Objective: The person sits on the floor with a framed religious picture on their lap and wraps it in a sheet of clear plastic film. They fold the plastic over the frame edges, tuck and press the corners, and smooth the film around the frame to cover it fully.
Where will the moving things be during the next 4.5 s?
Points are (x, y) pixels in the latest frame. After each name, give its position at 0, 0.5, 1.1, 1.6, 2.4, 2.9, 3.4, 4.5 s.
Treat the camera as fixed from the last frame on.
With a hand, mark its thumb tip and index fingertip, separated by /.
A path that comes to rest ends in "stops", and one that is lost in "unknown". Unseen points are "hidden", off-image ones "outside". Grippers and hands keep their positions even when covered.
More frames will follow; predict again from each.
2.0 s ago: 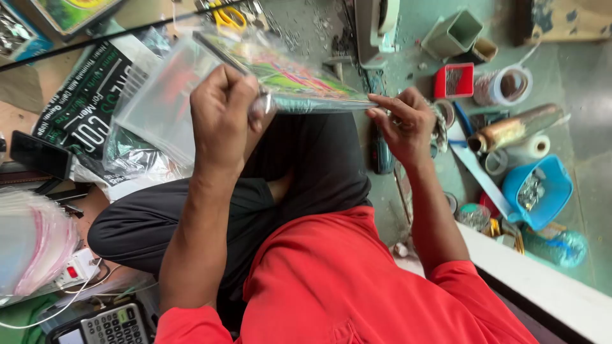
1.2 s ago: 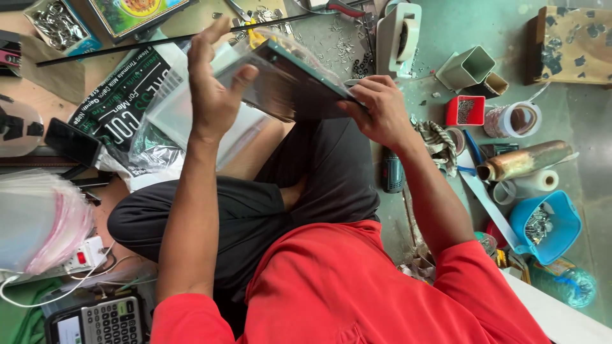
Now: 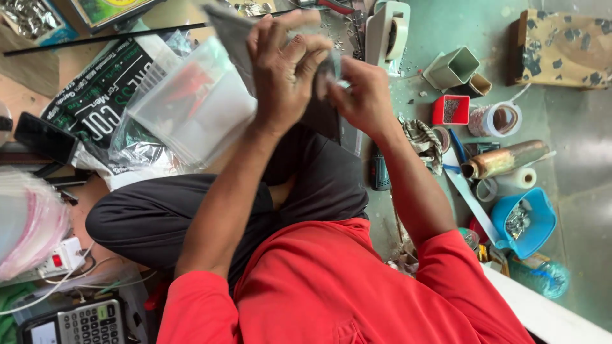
framed deity picture with dark back: (287, 76) (305, 59) (295, 69) (293, 58) (335, 27) (321, 38) (339, 50) (306, 97)
clear plastic sleeve: (296, 81) (316, 67) (303, 77) (302, 67) (336, 48) (323, 54) (342, 65) (301, 107)
left hand: (332, 56)/(327, 50) (274, 106)/(281, 110) (294, 127)/(291, 118) (288, 116)/(285, 103) (299, 154)/(298, 159) (280, 127)/(283, 132) (285, 103)/(287, 107) (260, 121)/(259, 136)
right hand: (331, 83)/(329, 74) (388, 76)/(389, 76) (371, 82)/(386, 70) (361, 104)/(361, 107) (351, 108)/(354, 113) (351, 113)/(351, 115) (362, 106)/(364, 115) (357, 114)/(351, 106)

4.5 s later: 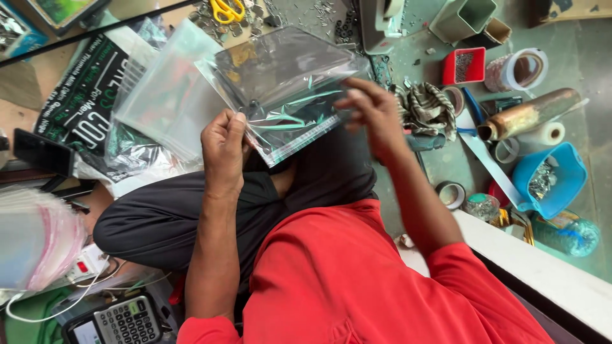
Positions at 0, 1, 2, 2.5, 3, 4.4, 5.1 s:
framed deity picture with dark back: (292, 81) (235, 61) (275, 121) (270, 136) (267, 138) (251, 114) (220, 161)
clear plastic sleeve: (287, 94) (234, 57) (266, 112) (269, 127) (264, 134) (245, 110) (200, 146)
left hand: (241, 115)/(244, 133) (186, 106)/(83, 62) (252, 117)/(245, 111) (257, 120)/(254, 116) (261, 121)/(250, 122) (189, 122)/(175, 129) (54, 165)/(44, 172)
right hand: (353, 93)/(346, 83) (306, 31)/(301, 24) (270, 135)/(272, 107) (285, 137)/(316, 117) (273, 143)/(275, 124) (396, 72)/(400, 53) (281, 83)/(270, 74)

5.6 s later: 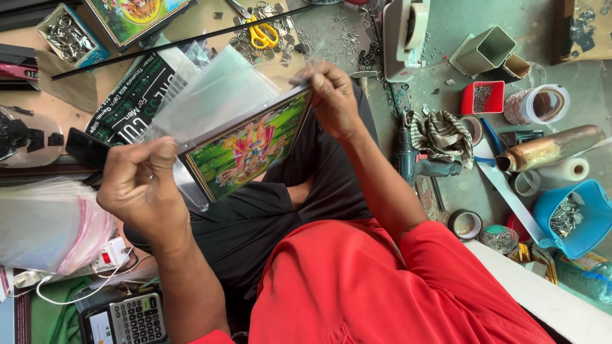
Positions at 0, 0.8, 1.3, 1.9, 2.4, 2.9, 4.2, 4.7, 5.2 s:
framed deity picture with dark back: (249, 148) (250, 150) (254, 155) (242, 159) (252, 152) (239, 152) (275, 132) (257, 106) (269, 110)
clear plastic sleeve: (239, 134) (246, 140) (250, 144) (239, 152) (247, 148) (234, 149) (275, 131) (257, 106) (269, 108)
left hand: (169, 141)/(165, 147) (168, 163)/(172, 166) (185, 171)/(191, 177) (190, 176)/(185, 176) (190, 172)/(176, 167) (159, 173)/(136, 165) (331, 124)/(323, 116) (334, 99)/(319, 101) (341, 98)/(325, 99)
right hand: (318, 79)/(309, 79) (308, 108)/(307, 118) (311, 111)/(308, 117) (284, 142)/(276, 132) (291, 148)/(290, 125) (262, 148)/(265, 135) (339, 128)/(340, 119) (359, 103)/(349, 105) (372, 95)/(377, 88)

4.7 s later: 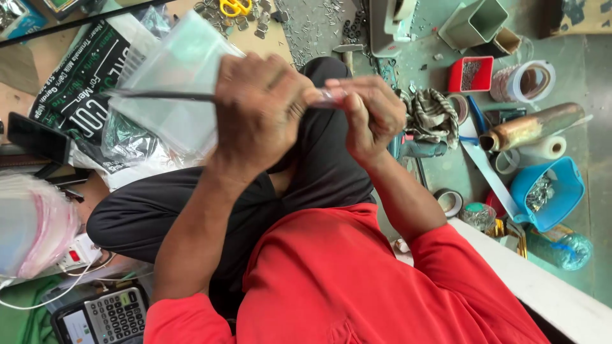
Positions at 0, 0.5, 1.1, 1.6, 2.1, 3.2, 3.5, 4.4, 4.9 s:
framed deity picture with dark back: (225, 97) (240, 100) (238, 95) (253, 96) (254, 98) (239, 102) (238, 95) (271, 83) (267, 119)
clear plastic sleeve: (225, 97) (240, 98) (238, 95) (257, 95) (258, 99) (239, 102) (238, 95) (271, 83) (269, 122)
left hand: (323, 90)/(304, 91) (330, 85)/(311, 85) (324, 100)/(334, 86) (302, 130)/(321, 132) (314, 164)/(322, 161) (312, 171)/(319, 169) (316, 165)/(325, 166) (294, 92)/(259, 78) (158, 52)/(177, 67)
right hand: (352, 93)/(339, 92) (368, 84)/(375, 76) (329, 108)/(340, 87) (420, 24)/(422, 15) (413, 32)/(410, 24) (287, 152)/(298, 136) (290, 141)/(308, 117) (353, 110)/(359, 89) (285, 212)/(291, 181)

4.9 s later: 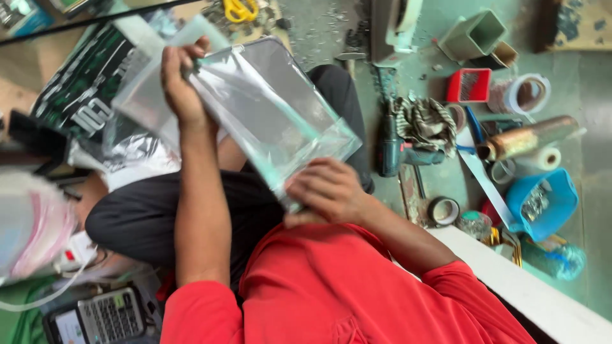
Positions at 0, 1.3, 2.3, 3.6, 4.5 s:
framed deity picture with dark back: (271, 119) (289, 112) (301, 138) (228, 64) outside
clear plastic sleeve: (273, 122) (290, 116) (302, 140) (230, 69) outside
left hand: (169, 53)/(186, 68) (219, 66)/(228, 73) (248, 75)/(251, 82) (131, 71)/(115, 52) outside
right hand: (285, 210)/(292, 179) (421, 56)/(427, 65) (248, 108)/(270, 100) (339, 62)/(359, 43) (311, 58)/(317, 47)

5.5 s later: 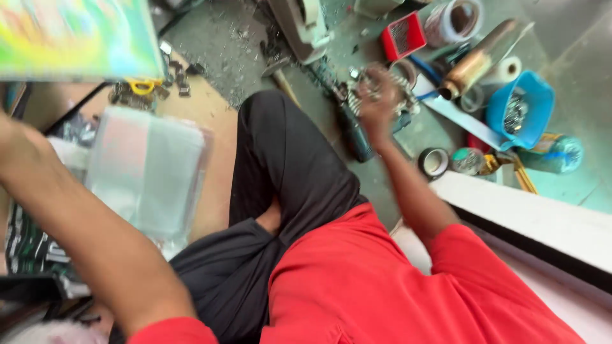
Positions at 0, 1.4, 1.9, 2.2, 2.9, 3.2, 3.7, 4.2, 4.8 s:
framed deity picture with dark back: hidden (258, 190) (266, 183) (272, 229) (242, 199) (243, 214) (213, 252) (277, 194) (280, 157)
striped cloth rag: (382, 96) (264, 145) (313, 148) (313, 130) (232, 175) (276, 122) (288, 182) (305, 271) (305, 271)
right hand: (351, 87)/(361, 71) (227, 148)/(218, 117) (324, 139)/(329, 124) (320, 165)/(327, 145) (206, 240)/(174, 206) (283, 139)/(274, 111) (309, 214)/(299, 185) (326, 213)/(322, 194) (329, 166)/(322, 160)

